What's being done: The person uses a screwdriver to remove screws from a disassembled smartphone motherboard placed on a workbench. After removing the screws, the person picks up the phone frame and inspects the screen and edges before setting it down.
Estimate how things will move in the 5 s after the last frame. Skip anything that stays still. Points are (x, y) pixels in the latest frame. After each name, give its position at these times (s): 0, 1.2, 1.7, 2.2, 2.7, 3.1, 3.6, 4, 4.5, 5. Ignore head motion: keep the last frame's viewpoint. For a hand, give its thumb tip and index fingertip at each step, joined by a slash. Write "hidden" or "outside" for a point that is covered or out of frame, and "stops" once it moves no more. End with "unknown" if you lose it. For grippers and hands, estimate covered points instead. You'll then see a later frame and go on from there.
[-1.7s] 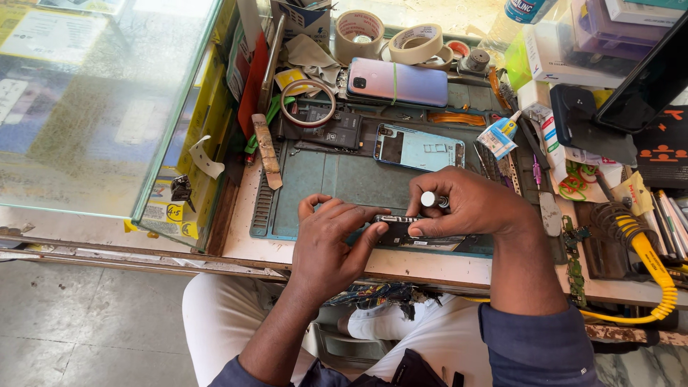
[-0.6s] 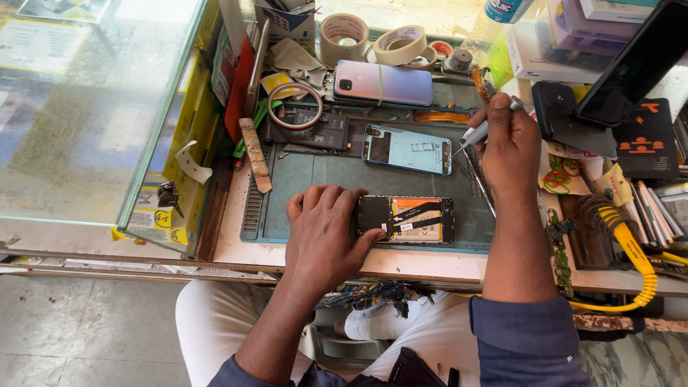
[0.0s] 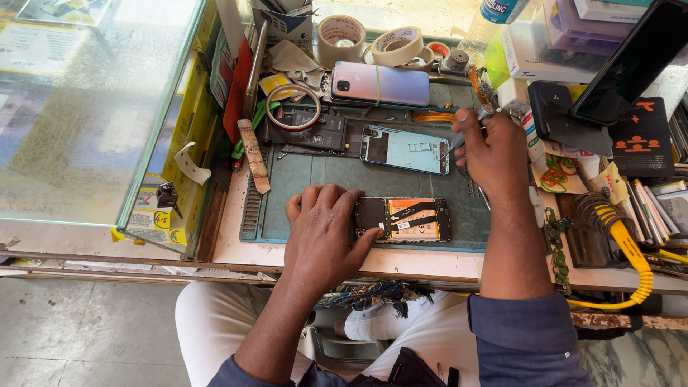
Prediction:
grey precision screwdriver: (466, 132) (394, 176) (387, 174) (382, 180) (377, 208) (384, 200) (379, 198) (375, 202) (383, 195) (378, 202)
left hand: (376, 234)/(357, 192) (361, 216)/(358, 211) (357, 213)/(358, 211) (346, 211)/(349, 195) (349, 218)/(356, 196) stops
right hand: (460, 111)/(458, 126) (388, 186)/(382, 179) (383, 187)/(375, 169) (378, 200)/(377, 143) (373, 221)/(370, 181) (374, 212)/(372, 172) (370, 212)/(365, 173) (375, 209)/(366, 174) (362, 219)/(371, 177) (373, 218)/(361, 184)

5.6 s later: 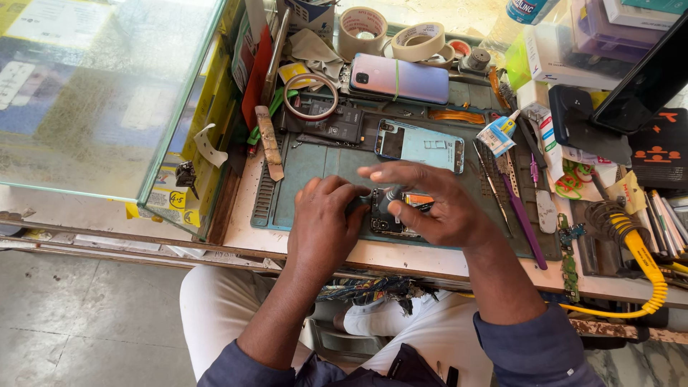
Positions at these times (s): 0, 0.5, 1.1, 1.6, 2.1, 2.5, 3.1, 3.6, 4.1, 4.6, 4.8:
grey precision screwdriver: (391, 197) (397, 192) (395, 193) (399, 163) (395, 165) (389, 161) (392, 163) stops
left hand: (362, 207)/(364, 191) (363, 206)/(365, 191) (363, 207)/(364, 193) (380, 222)/(363, 198) (379, 222)/(364, 203) (380, 221)/(365, 202) (381, 219)/(365, 198) (380, 220)/(365, 199) (364, 204)/(364, 194) stops
right hand: (389, 210)/(385, 183) (379, 215)/(385, 171) (379, 217)/(382, 175) (385, 176)/(401, 128) (376, 179)/(392, 137) (373, 184)/(384, 130) (387, 170)/(385, 133) (384, 168)/(391, 119) (385, 174)/(391, 124) (390, 173)/(393, 119) (396, 172)/(398, 118)

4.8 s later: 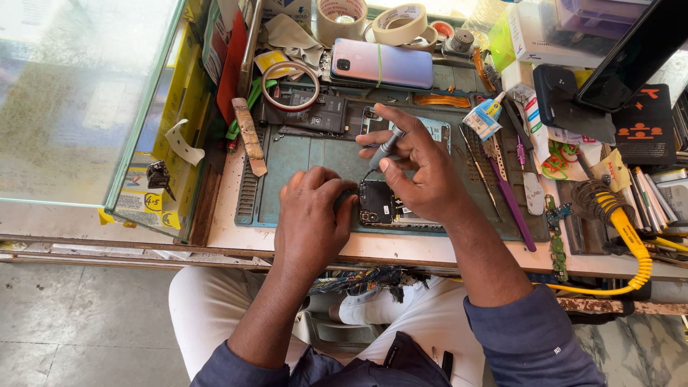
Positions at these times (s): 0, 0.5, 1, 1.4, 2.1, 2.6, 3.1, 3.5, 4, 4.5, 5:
grey precision screwdriver: (382, 154) (383, 152) (382, 154) (383, 154) (390, 152) (398, 161) (395, 170) (393, 176) (382, 189) (380, 192) (379, 196)
right hand: (383, 165)/(383, 108) (377, 164)/(382, 107) (383, 166)/(384, 106) (377, 170)/(384, 105) (385, 164)/(398, 98) (390, 176)/(404, 104) (388, 184)/(395, 115) (384, 193)/(386, 125) (371, 208)/(360, 160) (368, 210)/(361, 165) (366, 218)/(360, 174)

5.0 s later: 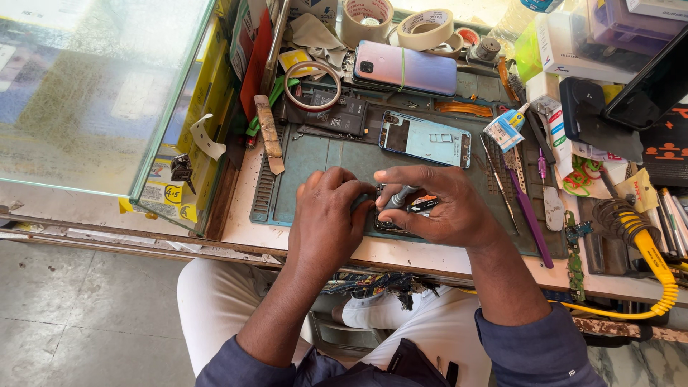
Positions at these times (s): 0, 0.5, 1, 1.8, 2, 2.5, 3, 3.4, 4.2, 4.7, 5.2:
grey precision screwdriver: (398, 199) (401, 204) (395, 202) (394, 204) (391, 198) (396, 197) (412, 173) (409, 174) (405, 188) (398, 193) (400, 187)
left hand: (366, 204)/(366, 193) (364, 206)/(368, 193) (366, 205)/(371, 188) (360, 207)/(368, 189) (364, 206)/(370, 190) (361, 205)/(370, 188) (375, 209)/(373, 203) (374, 210)/(370, 205) (363, 195)/(359, 196) (367, 201)/(361, 201) (356, 190)/(349, 196)
right hand: (383, 220)/(381, 176) (387, 222)/(381, 186) (384, 226)/(379, 178) (389, 223)/(375, 184) (381, 223)/(375, 172) (396, 214)/(379, 162) (412, 184)/(420, 129) (405, 185)/(412, 134) (390, 202)/(389, 162) (382, 212)/(381, 170) (393, 202)/(382, 161)

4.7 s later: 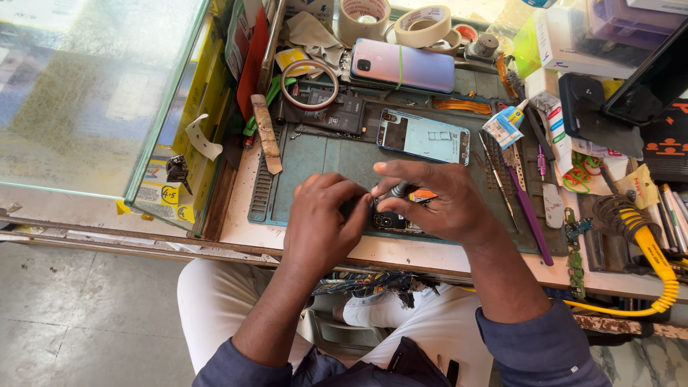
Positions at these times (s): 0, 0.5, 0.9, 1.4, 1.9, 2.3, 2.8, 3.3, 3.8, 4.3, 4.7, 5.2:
grey precision screwdriver: (397, 191) (399, 185) (394, 189) (401, 189) (398, 190) (401, 186) (398, 189) (397, 191) (398, 185) (408, 172) (415, 152) (406, 157)
left hand: (366, 199)/(360, 199) (354, 188)/(347, 195) (353, 193)/(350, 196) (353, 193)/(355, 193) (349, 191)/(358, 180) (351, 192)/(359, 184) (349, 187)/(350, 189) (351, 190)/(351, 194) (351, 190)/(353, 194) (351, 191)/(355, 194) (353, 194)/(359, 195) (355, 196)/(359, 195)
right hand: (381, 210)/(380, 168) (392, 201)/(381, 159) (392, 204)/(379, 164) (387, 206)/(379, 164) (388, 210)/(380, 162) (384, 208)/(380, 154) (391, 212)/(381, 162) (391, 211)/(377, 159) (388, 206)/(378, 151) (406, 190)/(408, 122) (406, 161)/(426, 99) (398, 169)/(411, 109)

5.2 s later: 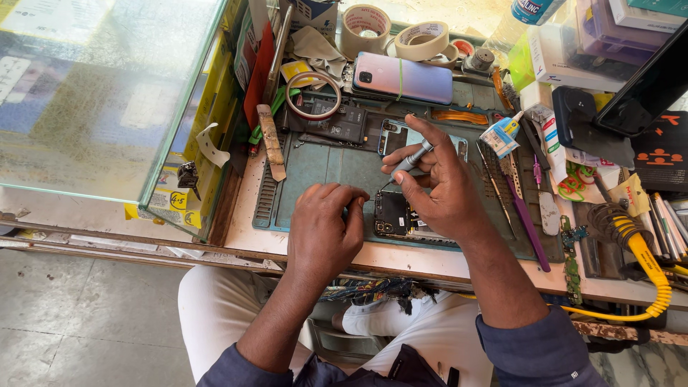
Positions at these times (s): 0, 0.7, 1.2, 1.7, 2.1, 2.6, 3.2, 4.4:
grey precision screwdriver: (406, 164) (405, 167) (403, 171) (398, 166) stops
right hand: (399, 176)/(411, 119) (398, 180)/(406, 123) (385, 185)/(398, 132) (388, 178)/(392, 137) (388, 176)/(395, 128) (379, 184)/(387, 135) (380, 178)/(389, 123) (382, 179)/(388, 130)

